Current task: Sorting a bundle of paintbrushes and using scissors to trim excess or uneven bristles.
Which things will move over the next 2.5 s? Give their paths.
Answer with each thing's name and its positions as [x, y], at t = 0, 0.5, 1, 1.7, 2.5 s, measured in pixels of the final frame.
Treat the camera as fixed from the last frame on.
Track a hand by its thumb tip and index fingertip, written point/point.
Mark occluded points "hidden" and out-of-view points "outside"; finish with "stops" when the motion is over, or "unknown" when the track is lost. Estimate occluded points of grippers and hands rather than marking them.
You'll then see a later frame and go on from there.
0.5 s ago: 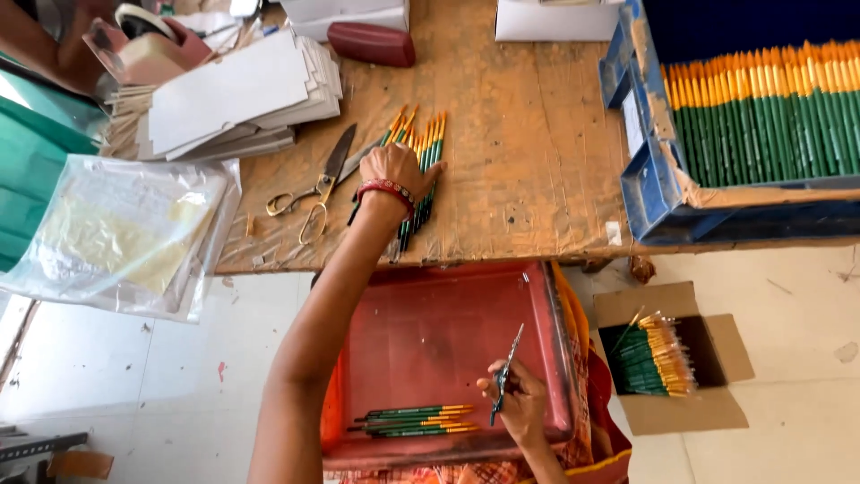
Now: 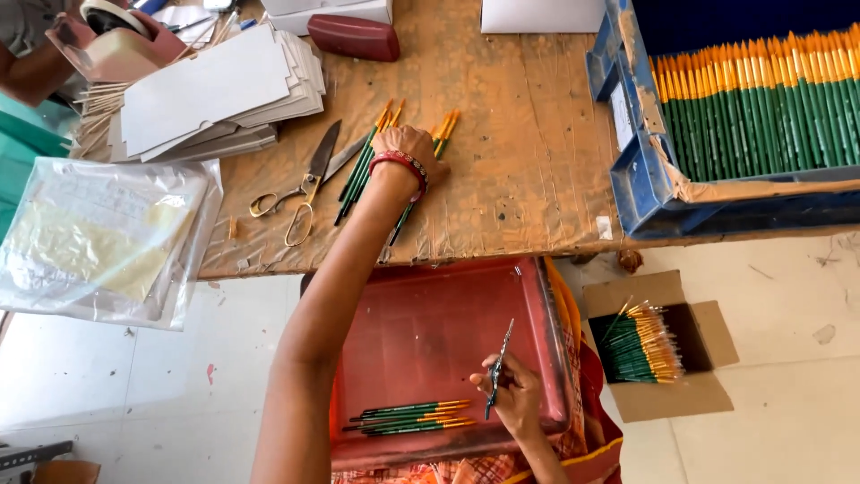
bundle of green paintbrushes with orange tips: [421, 176] [419, 135] [376, 167] [424, 382] [419, 395]
small dark-handled scissors: [499, 368] [497, 369] [486, 380] [507, 387] [476, 400]
left hand: [445, 166]/[416, 153] [434, 129]/[419, 134] [384, 134]/[390, 129] [449, 366]/[468, 361] [442, 377]/[462, 347]
right hand: [475, 378]/[484, 367] [474, 377]/[483, 366] [462, 389]/[475, 381] [484, 404]/[495, 384] [448, 421]/[460, 397]

